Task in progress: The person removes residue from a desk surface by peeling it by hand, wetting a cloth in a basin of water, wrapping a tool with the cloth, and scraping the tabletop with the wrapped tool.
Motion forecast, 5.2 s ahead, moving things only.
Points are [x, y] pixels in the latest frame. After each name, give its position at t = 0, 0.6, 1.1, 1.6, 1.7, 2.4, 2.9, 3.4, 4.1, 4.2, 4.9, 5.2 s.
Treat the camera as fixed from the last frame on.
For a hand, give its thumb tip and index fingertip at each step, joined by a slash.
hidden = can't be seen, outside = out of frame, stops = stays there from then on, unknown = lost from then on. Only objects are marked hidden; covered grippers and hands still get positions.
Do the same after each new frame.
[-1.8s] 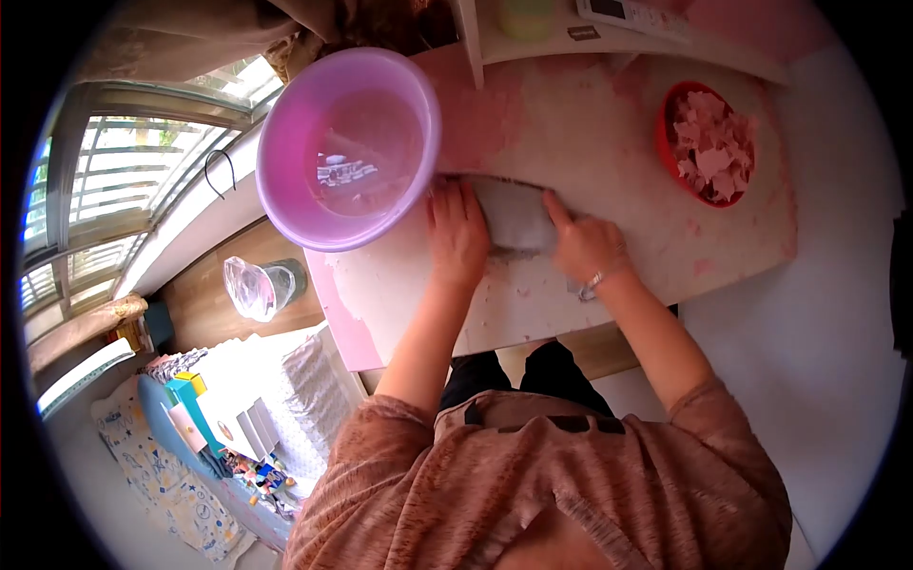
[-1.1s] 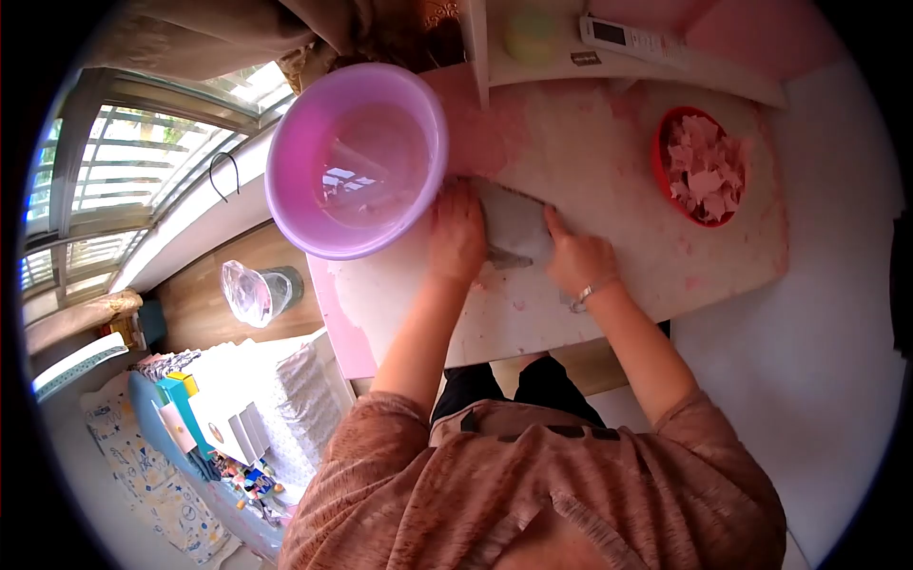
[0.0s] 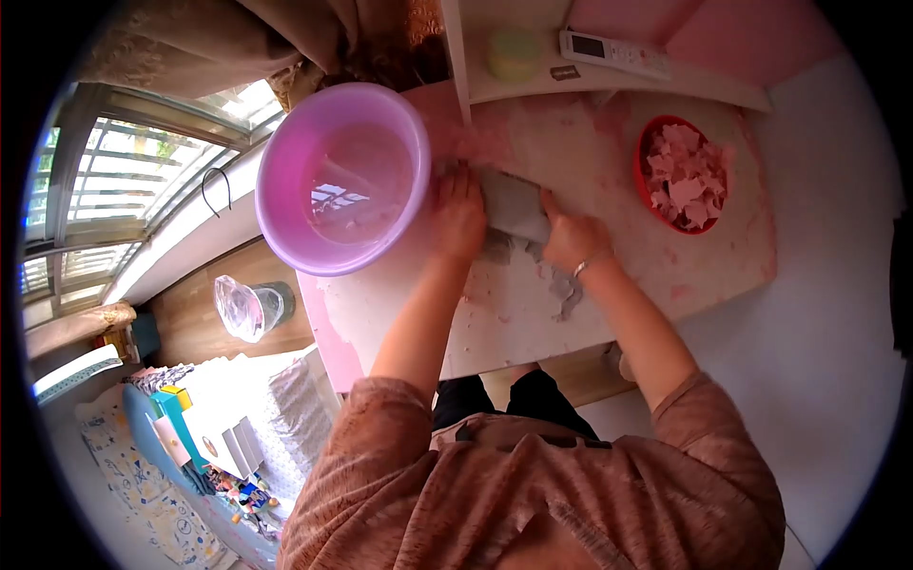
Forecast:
cleaver wrapped in grey cloth: [512, 208] [522, 226] [532, 191] [538, 182] [540, 204] [546, 160] [508, 241] [495, 221] [497, 237] [496, 232] [490, 198] [518, 270]
left hand: [473, 201]/[469, 172] [486, 218]/[484, 188] [496, 182]/[498, 157] [502, 171]/[506, 144] [495, 179]/[499, 153] [511, 144]/[517, 117] [471, 236]/[467, 208] [456, 218]/[453, 192] [456, 234]/[452, 204] [457, 233]/[453, 203] [455, 192]/[454, 168] [484, 265]/[484, 240]
right hand: [558, 242]/[549, 194] [567, 259]/[559, 209] [575, 229]/[570, 178] [580, 221]/[576, 170] [581, 248]/[578, 204] [577, 198]/[581, 151] [559, 279]/[545, 225] [547, 257]/[532, 204] [550, 259]/[531, 213] [552, 259]/[531, 212] [538, 238]/[527, 186] [566, 302]/[556, 254]

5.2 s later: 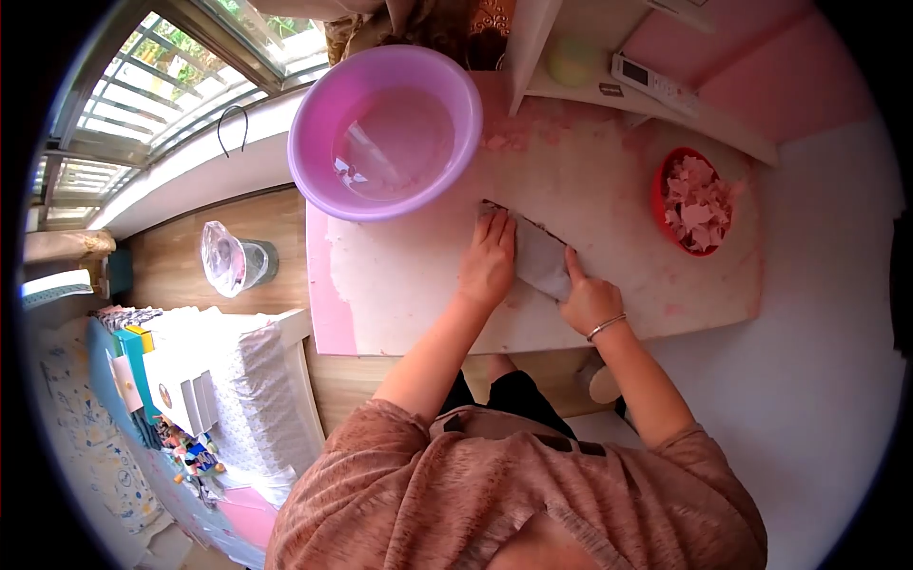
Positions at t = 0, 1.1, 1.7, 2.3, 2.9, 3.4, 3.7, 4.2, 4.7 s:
cleaver wrapped in grey cloth: [535, 256] [509, 273] [508, 276] [493, 273] [504, 276] [502, 277] [503, 272] [403, 323] [412, 335]
purple plastic basin: [385, 133] [388, 130] [420, 147] [708, 323] [740, 327] [742, 319] [716, 326] stops
left hand: [506, 245]/[509, 221] [382, 190]/[401, 187] [395, 230]/[397, 209] [616, 344]/[615, 332] [701, 331]/[694, 331] [689, 321]/[679, 311] [497, 308]/[489, 255] [373, 356]/[365, 322] [400, 360]/[378, 341]
right hand: [574, 296]/[571, 250] [561, 315]/[563, 267] [553, 323]/[561, 274] [539, 318]/[552, 276] [544, 326]/[557, 277] [545, 333]/[558, 276] [558, 310]/[542, 264] [479, 306]/[430, 294] [459, 297]/[417, 307]

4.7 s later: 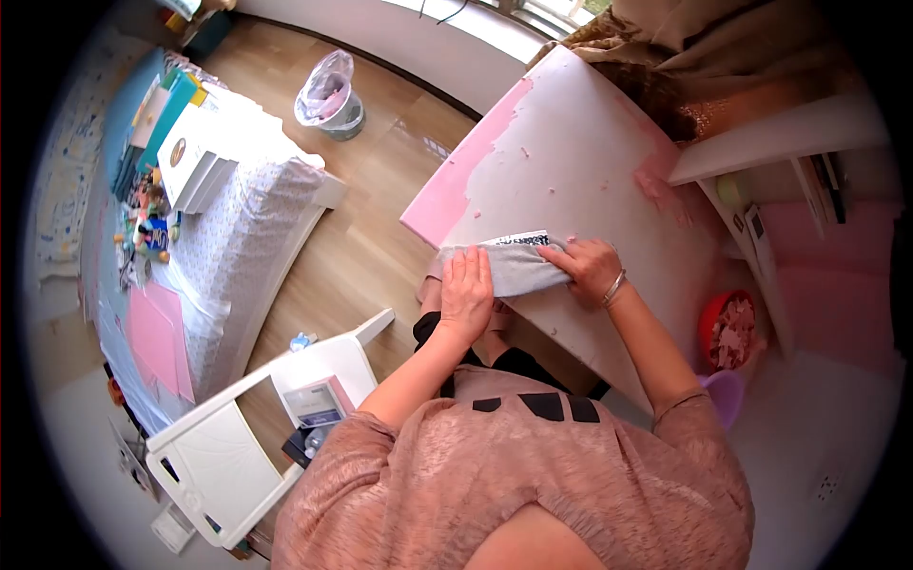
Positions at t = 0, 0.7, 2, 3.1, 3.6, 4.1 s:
cleaver wrapped in grey cloth: [512, 266] [486, 243] [473, 211] [479, 189] [486, 181] [501, 195]
left hand: [480, 279]/[479, 249] [457, 264]/[448, 244] [444, 224]/[436, 205] [451, 202]/[446, 184] [458, 188]/[454, 177] [470, 202]/[464, 181]
right hand: [568, 267]/[541, 248] [531, 228]/[503, 204] [521, 202]/[491, 174] [529, 186]/[503, 158] [536, 181]/[509, 153] [551, 189]/[521, 160]

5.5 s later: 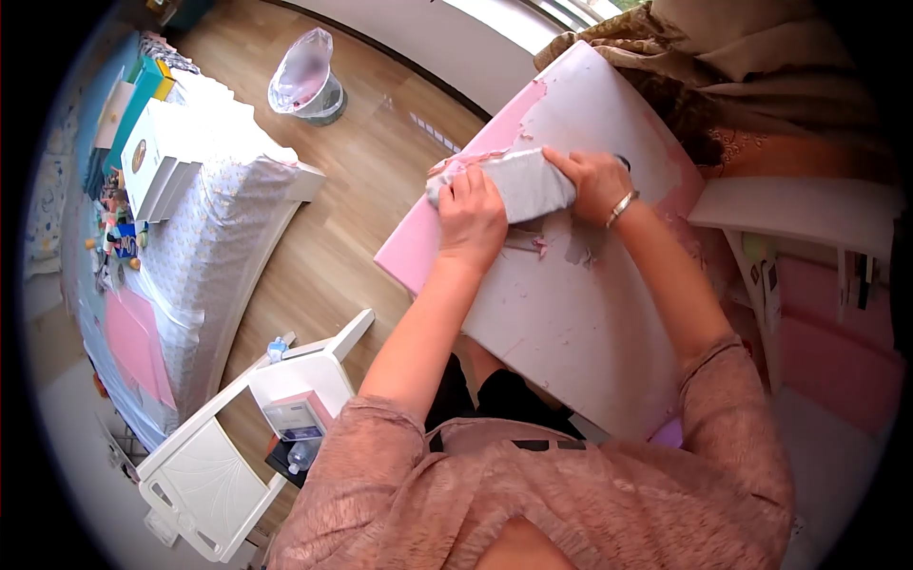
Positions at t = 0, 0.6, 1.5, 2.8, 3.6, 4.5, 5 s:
cleaver wrapped in grey cloth: [519, 185] [533, 182] [536, 139] [566, 142] [568, 138] [564, 106] [561, 125]
left hand: [486, 195]/[480, 175] [499, 198]/[494, 186] [507, 149]/[502, 142] [538, 148]/[529, 147] [538, 147]/[532, 146] [533, 113]/[528, 105] [530, 123]/[529, 103]
right hand: [575, 184]/[547, 154] [585, 177]/[556, 149] [592, 145]/[560, 111] [612, 149]/[581, 112] [611, 134]/[583, 105] [608, 112]/[579, 82] [613, 139]/[588, 107]

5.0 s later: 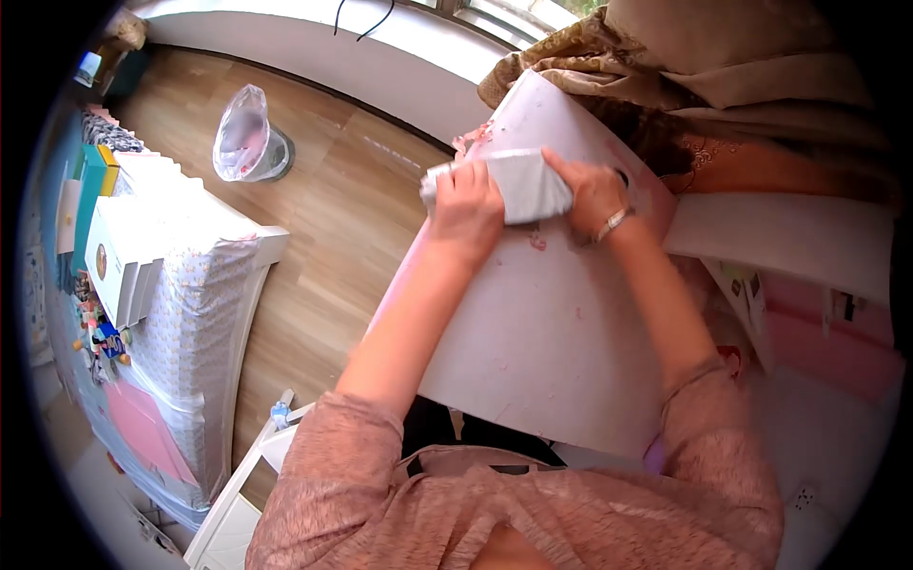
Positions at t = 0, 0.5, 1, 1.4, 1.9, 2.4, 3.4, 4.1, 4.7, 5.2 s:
cleaver wrapped in grey cloth: [516, 185] [506, 226] [488, 260] [504, 420] [468, 385] [487, 411] [464, 401] [445, 393] [435, 390] [432, 385]
left hand: [483, 194]/[478, 170] [471, 215]/[474, 198] [438, 252]/[458, 222] [453, 436]/[469, 411] [453, 417]/[436, 385] [458, 433]/[457, 409] [446, 425]/[432, 407] [427, 409]/[408, 396] [412, 406]/[398, 394] [408, 400]/[393, 386]
right hand: [575, 186]/[544, 154] [564, 252]/[548, 200] [556, 289]/[538, 242] [561, 418]/[545, 395] [526, 368]/[498, 357] [549, 401]/[523, 392] [507, 378]/[481, 370] [482, 364]/[453, 356] [476, 364]/[449, 351] [474, 361]/[447, 347]

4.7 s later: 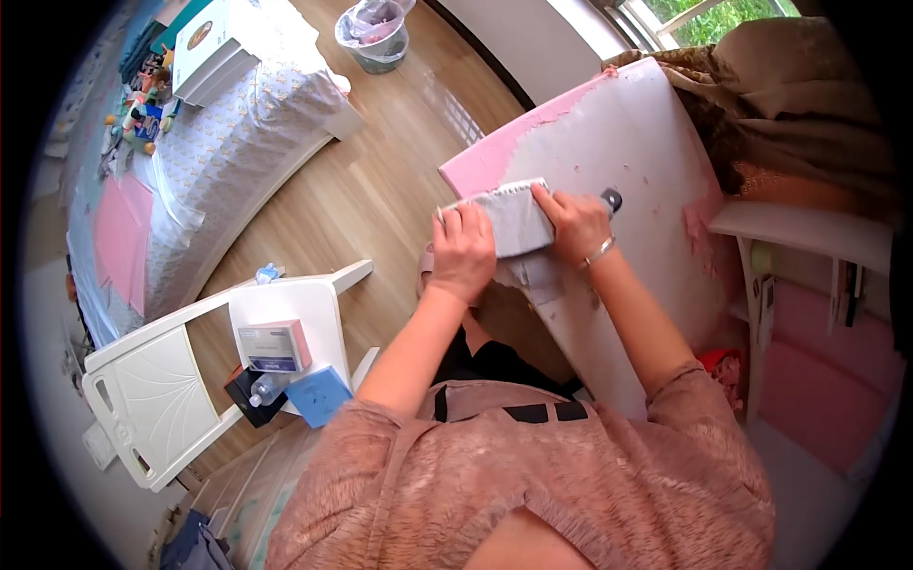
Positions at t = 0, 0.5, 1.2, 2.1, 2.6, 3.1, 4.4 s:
cleaver wrapped in grey cloth: [508, 221] [507, 216] [504, 214] [501, 222] [501, 227] [495, 202] [512, 192]
left hand: [478, 227]/[474, 206] [477, 219]/[470, 200] [470, 217]/[468, 199] [467, 227]/[467, 209] [467, 230]/[465, 209] [463, 206]/[459, 186] [481, 194]/[481, 173]
right hand: [555, 214]/[537, 191] [554, 210]/[538, 186] [550, 209]/[535, 185] [548, 217]/[532, 194] [550, 219]/[530, 194] [543, 199]/[524, 170] [558, 195]/[544, 167]

